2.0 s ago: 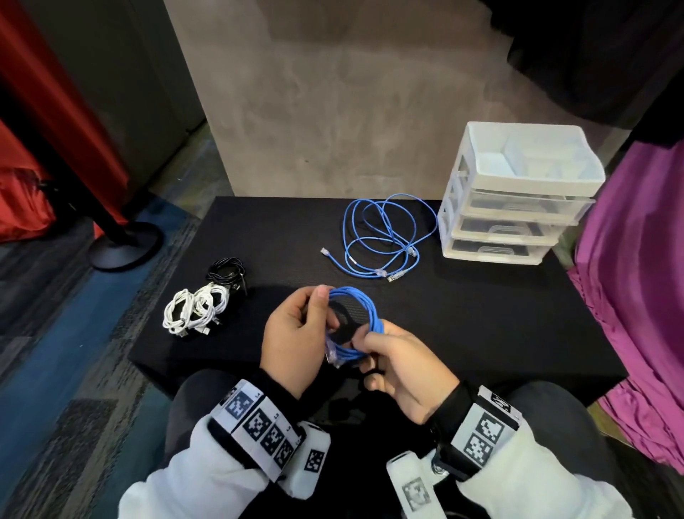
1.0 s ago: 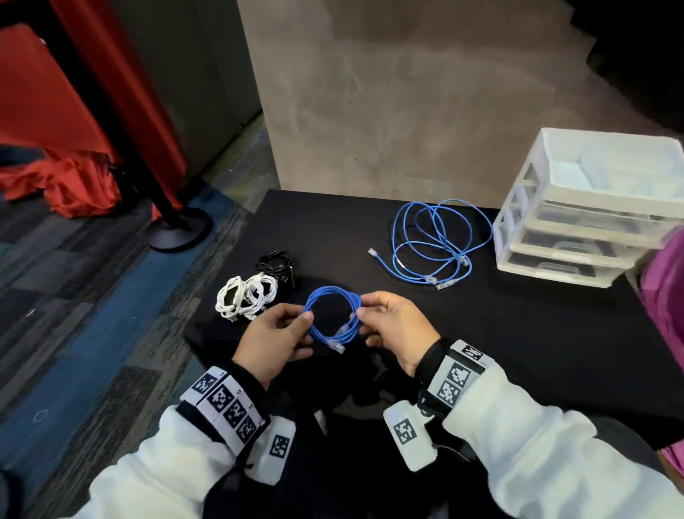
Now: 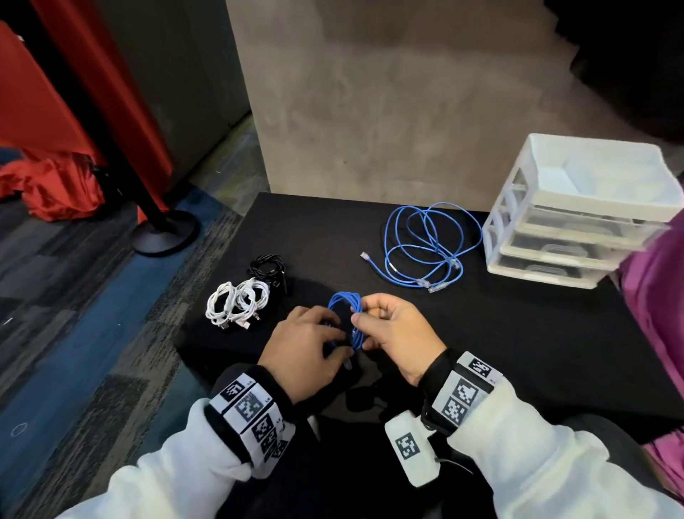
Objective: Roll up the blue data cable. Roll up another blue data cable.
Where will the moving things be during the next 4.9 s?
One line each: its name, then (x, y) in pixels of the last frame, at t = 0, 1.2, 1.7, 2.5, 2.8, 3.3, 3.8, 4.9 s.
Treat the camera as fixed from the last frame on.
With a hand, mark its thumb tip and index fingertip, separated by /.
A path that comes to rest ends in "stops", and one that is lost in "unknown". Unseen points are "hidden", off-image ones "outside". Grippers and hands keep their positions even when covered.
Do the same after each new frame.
blue data cable: (346, 318) (378, 321) (380, 321) (294, 305) (285, 298) (303, 272) stops
blue data cable: (419, 248) (419, 248) (419, 248) (419, 248) (419, 248) (419, 248) (420, 264) (375, 270)
blue data cable with white label: (436, 238) (436, 238) (436, 238) (436, 238) (436, 238) (436, 238) (436, 238) (413, 259)
bunch of coiled white cables: (237, 303) (237, 303) (237, 303) (238, 298) (242, 293) (268, 258) stops
left hand: (352, 351)/(348, 347) (394, 348)/(384, 334) (386, 337)/(377, 328) (245, 307)/(216, 283) (259, 313)/(227, 275) (278, 272)/(260, 242) (378, 296)/(373, 307) (331, 321)/(320, 322)
right hand: (353, 317)/(352, 313) (388, 330)/(384, 311) (391, 314)/(379, 305) (307, 302)/(312, 287) (296, 291)/(300, 278) (342, 260)/(346, 252) (406, 303)/(401, 296) (457, 306)/(451, 303)

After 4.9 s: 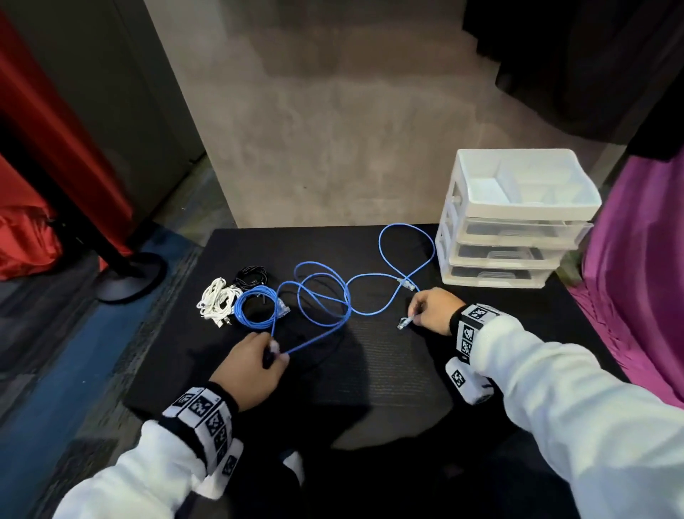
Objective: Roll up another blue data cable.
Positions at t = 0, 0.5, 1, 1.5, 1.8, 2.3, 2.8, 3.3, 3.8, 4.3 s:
blue data cable: (333, 295) (340, 296) (417, 337) (411, 296) (389, 377) (400, 414) (383, 390) (392, 407) (387, 410) (333, 371)
blue data cable with white label: (369, 280) (378, 302) stops
left hand: (286, 357)/(274, 359) (304, 337)/(307, 336) (386, 285)/(375, 304) (277, 286)/(292, 309) (321, 323)/(322, 335) (382, 418)/(381, 446) (384, 415)/(381, 391) (377, 410)/(380, 425) (359, 397)/(372, 431) (279, 336)/(305, 348)
right hand: (415, 322)/(409, 320) (401, 298)/(412, 312) (471, 308)/(485, 319) (454, 314)/(471, 325) (408, 403)/(404, 404) (395, 420)/(396, 425) (387, 376)/(392, 380) (388, 399)/(388, 400) (379, 394)/(387, 393) (360, 453)/(354, 446)

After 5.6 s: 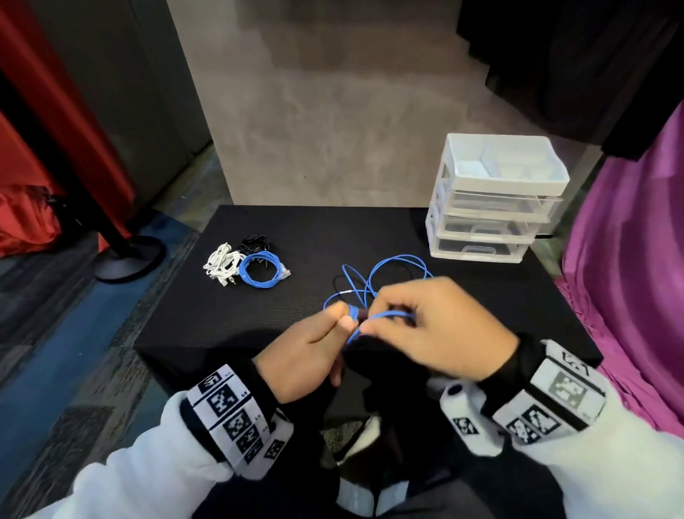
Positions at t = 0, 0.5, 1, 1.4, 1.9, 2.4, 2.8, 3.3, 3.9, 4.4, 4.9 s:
blue data cable: (358, 321) (331, 307) (363, 315) (361, 320) (361, 319) (327, 302) (327, 294) (357, 305) (367, 351) (355, 335) (363, 334)
left hand: (352, 315)/(368, 333) (307, 283)/(311, 297) (343, 298)/(344, 314) (342, 301)/(341, 326) (338, 300)/(354, 325) (309, 277)/(311, 302) (301, 272)/(311, 288) (335, 285)/(352, 294) (347, 294)/(367, 311) (336, 293)/(352, 324) (354, 302)/(357, 327)
right hand: (367, 320)/(375, 325) (398, 318)/(392, 329) (387, 290)/(379, 300) (391, 293)/(383, 303) (372, 287)/(356, 319) (383, 360)/(384, 350) (384, 345)/(396, 349) (360, 318)/(360, 311) (350, 322)/(353, 309) (389, 312)/(382, 302) (366, 324)/(373, 339)

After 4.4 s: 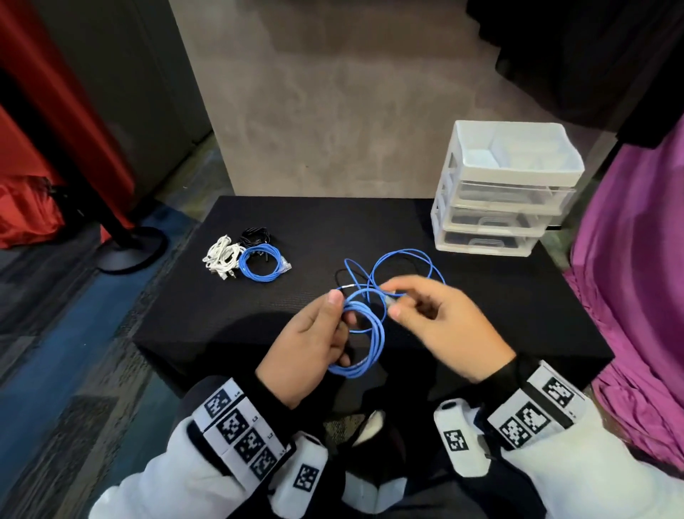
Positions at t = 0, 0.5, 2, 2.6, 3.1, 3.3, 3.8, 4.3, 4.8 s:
blue data cable: (357, 335) (366, 333) (299, 321) (254, 267) stops
blue data cable with white label: (393, 271) (393, 271) (393, 271) (393, 271) (382, 279) (386, 279) (380, 303) (399, 300) (410, 304)
left hand: (337, 291)/(354, 323) (355, 300)/(359, 326) (283, 301)/(288, 308) (238, 260)/(237, 269) (363, 347)/(364, 329) (343, 321)/(341, 327) (300, 276)/(306, 292) (333, 302)/(336, 312) (287, 262)/(299, 262)
right hand: (392, 310)/(385, 300) (368, 323)/(375, 339) (325, 320)/(323, 305) (390, 305)/(390, 298) (405, 313)/(400, 302) (451, 289)/(451, 293) (469, 284)/(479, 252) (433, 252)/(423, 260) (422, 280)/(414, 291)

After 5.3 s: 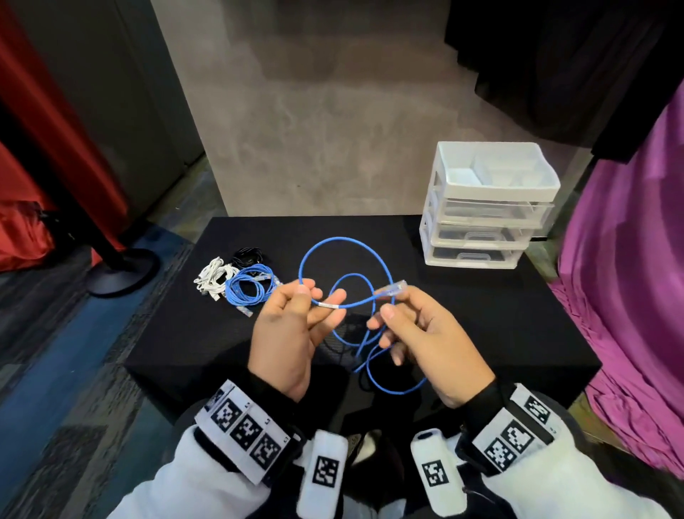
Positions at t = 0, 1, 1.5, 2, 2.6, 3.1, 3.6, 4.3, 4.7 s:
blue data cable with white label: (361, 310) (372, 373) (383, 370) (379, 362) (374, 372) (364, 337) (356, 333) (353, 357) (357, 341)
left hand: (305, 288)/(313, 288) (364, 311)/(358, 310) (352, 306)/(356, 337) (349, 311)/(351, 327) (362, 315)/(349, 350) (310, 289)/(313, 319) (316, 309)/(328, 329) (336, 312)/(344, 345) (338, 311)/(342, 344)
right hand: (387, 309)/(376, 301) (376, 309)/(364, 323) (384, 324)/(371, 313) (371, 335)/(375, 323) (377, 348)/(380, 354) (398, 342)/(412, 353) (383, 332)/(380, 317) (362, 338)/(371, 345) (388, 289)/(393, 312)

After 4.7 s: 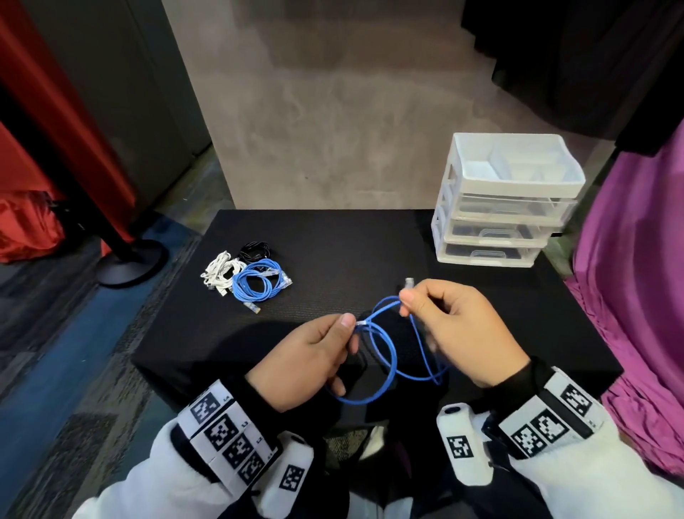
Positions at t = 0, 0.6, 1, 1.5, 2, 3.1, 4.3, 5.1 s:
blue data cable with white label: (374, 353) (364, 339) (356, 336) (369, 330) (354, 327) (313, 337) (341, 342) (346, 375)
left hand: (350, 313)/(354, 349) (320, 298)/(325, 324) (317, 321)/(327, 337) (331, 329)/(347, 340) (309, 303)/(326, 323) (297, 294)/(298, 322) (299, 299)/(313, 322) (336, 330)/(332, 355)
right hand: (403, 292)/(408, 316) (394, 331)/(390, 346) (410, 304)/(391, 310) (413, 297)/(389, 294) (409, 316)/(383, 318) (483, 258)/(484, 272) (402, 332)/(382, 332) (393, 316)/(389, 321)

